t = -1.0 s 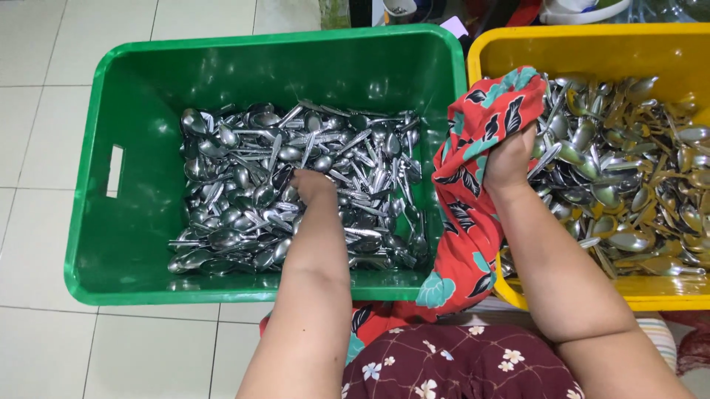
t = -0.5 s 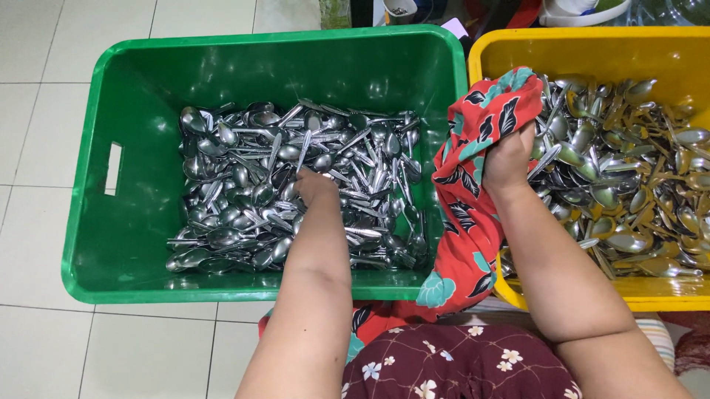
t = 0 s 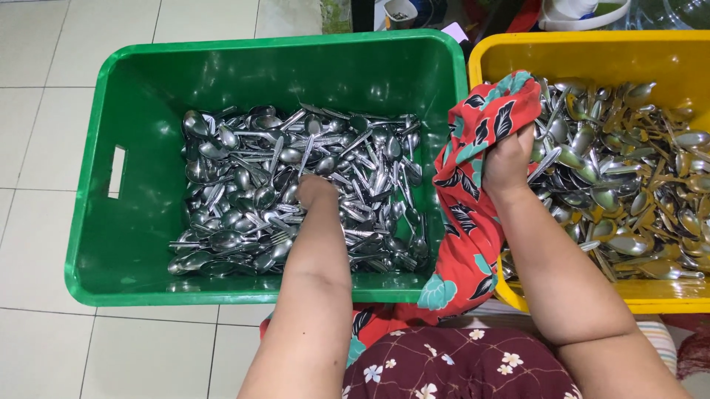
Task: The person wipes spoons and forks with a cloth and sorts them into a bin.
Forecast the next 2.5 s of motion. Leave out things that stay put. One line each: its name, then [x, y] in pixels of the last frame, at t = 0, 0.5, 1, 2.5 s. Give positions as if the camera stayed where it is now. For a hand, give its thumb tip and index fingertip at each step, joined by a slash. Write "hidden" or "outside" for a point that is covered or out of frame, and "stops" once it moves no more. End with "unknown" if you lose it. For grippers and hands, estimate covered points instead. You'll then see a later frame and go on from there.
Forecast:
left hand: [324, 184]/[302, 185] [332, 181]/[294, 174] [344, 135]/[340, 112] [361, 131]/[355, 130]

